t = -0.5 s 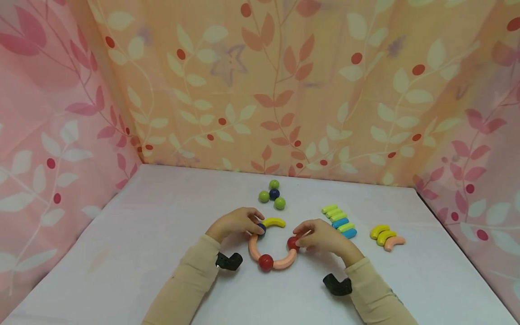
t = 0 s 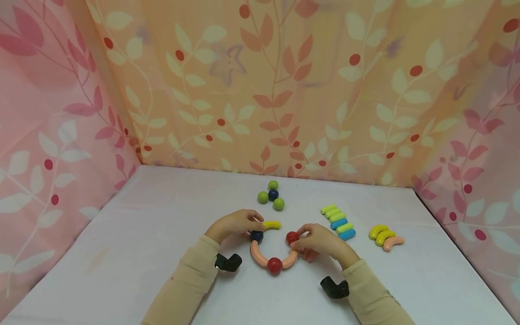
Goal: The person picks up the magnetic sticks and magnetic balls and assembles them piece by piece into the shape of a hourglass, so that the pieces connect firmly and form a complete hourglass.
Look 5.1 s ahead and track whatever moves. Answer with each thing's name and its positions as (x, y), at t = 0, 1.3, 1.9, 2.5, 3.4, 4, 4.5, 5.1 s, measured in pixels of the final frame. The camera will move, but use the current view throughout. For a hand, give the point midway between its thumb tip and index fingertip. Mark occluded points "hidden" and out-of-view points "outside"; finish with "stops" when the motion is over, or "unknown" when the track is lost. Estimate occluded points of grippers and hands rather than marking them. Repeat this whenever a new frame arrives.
ring of curved magnetic sticks and balls: (275, 246) (276, 253) (281, 247) (282, 238) stops
left hand: (263, 227) (265, 238) (267, 234) stops
right hand: (293, 242) (292, 248) (297, 242) (295, 234) (295, 234) (312, 207) (337, 200) (332, 206)

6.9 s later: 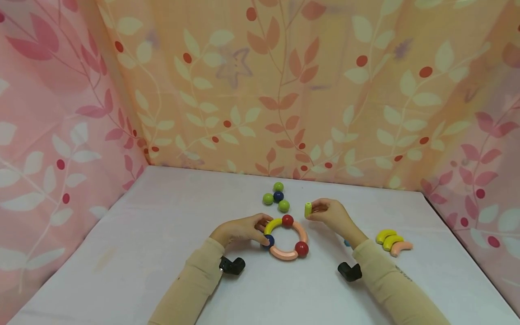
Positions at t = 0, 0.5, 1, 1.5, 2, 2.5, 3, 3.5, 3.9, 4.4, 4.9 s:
short lime green magnetic stick: (309, 210) (294, 214) (290, 215) (290, 215) (281, 218) (278, 216) stops
right hand: (307, 213) (292, 216) (289, 218) (300, 240) (301, 240) (300, 235) (301, 230) (325, 209) (342, 211) (340, 214) (338, 216)

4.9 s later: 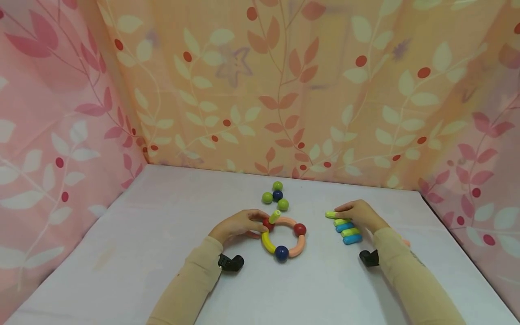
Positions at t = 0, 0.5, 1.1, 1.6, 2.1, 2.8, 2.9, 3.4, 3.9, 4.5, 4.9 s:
short lime green magnetic stick: (333, 215) (328, 212) (316, 209) (302, 217) (297, 221) (297, 219) stops
right hand: (336, 215) (331, 214) (316, 212) (301, 219) (297, 223) (299, 227) (299, 227) (304, 221) (326, 216) (343, 215) (342, 217)

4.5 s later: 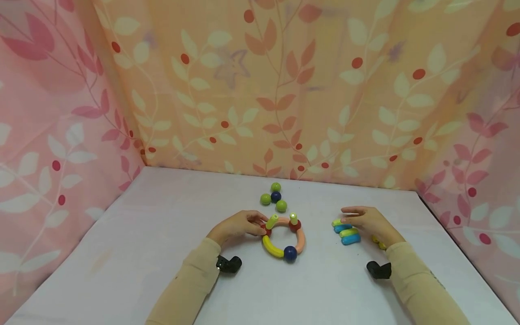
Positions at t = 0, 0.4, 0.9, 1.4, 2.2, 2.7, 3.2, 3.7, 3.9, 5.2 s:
short lime green magnetic stick: (339, 222) (339, 222) (336, 221) (333, 218) (320, 214) (305, 226) (294, 234) (292, 239) (297, 240) (294, 236)
right hand: (341, 215) (339, 218) (337, 219) (334, 217) (319, 213) (306, 223) (296, 232) (293, 237) (292, 241) (293, 235)

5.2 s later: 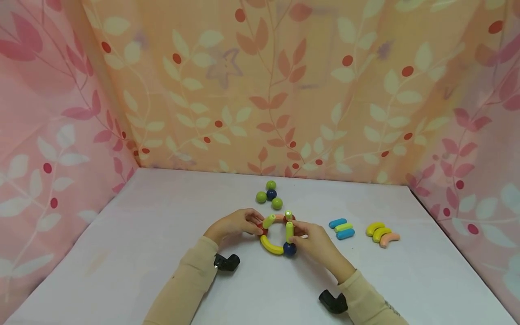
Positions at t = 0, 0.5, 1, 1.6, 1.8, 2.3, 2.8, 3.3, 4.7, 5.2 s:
short lime green magnetic stick: (288, 216) (288, 216) (282, 217) (283, 218) (282, 217) (283, 217) (284, 217) (279, 217) stops
left hand: (263, 227) (270, 226) (273, 224) (274, 225) (275, 225) (274, 226) (269, 223) (262, 230) stops
right hand: (289, 232) (290, 223) (285, 225) (283, 225) (284, 225) (284, 225) (290, 229) (292, 236) (276, 202) (279, 202)

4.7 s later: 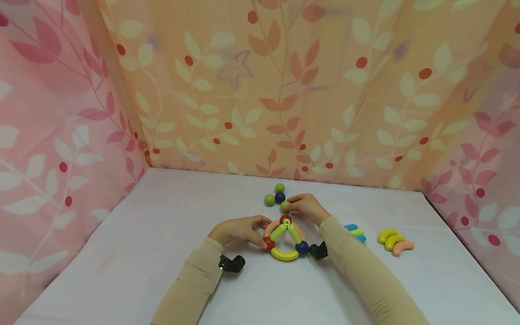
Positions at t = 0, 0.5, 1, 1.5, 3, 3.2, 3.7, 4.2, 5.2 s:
green magnetic ball: (285, 207) (289, 207) (292, 212) (289, 217) stops
right hand: (284, 205) (288, 205) (291, 210) (286, 214) (298, 239) (297, 239) (300, 239) (315, 222) (350, 223)

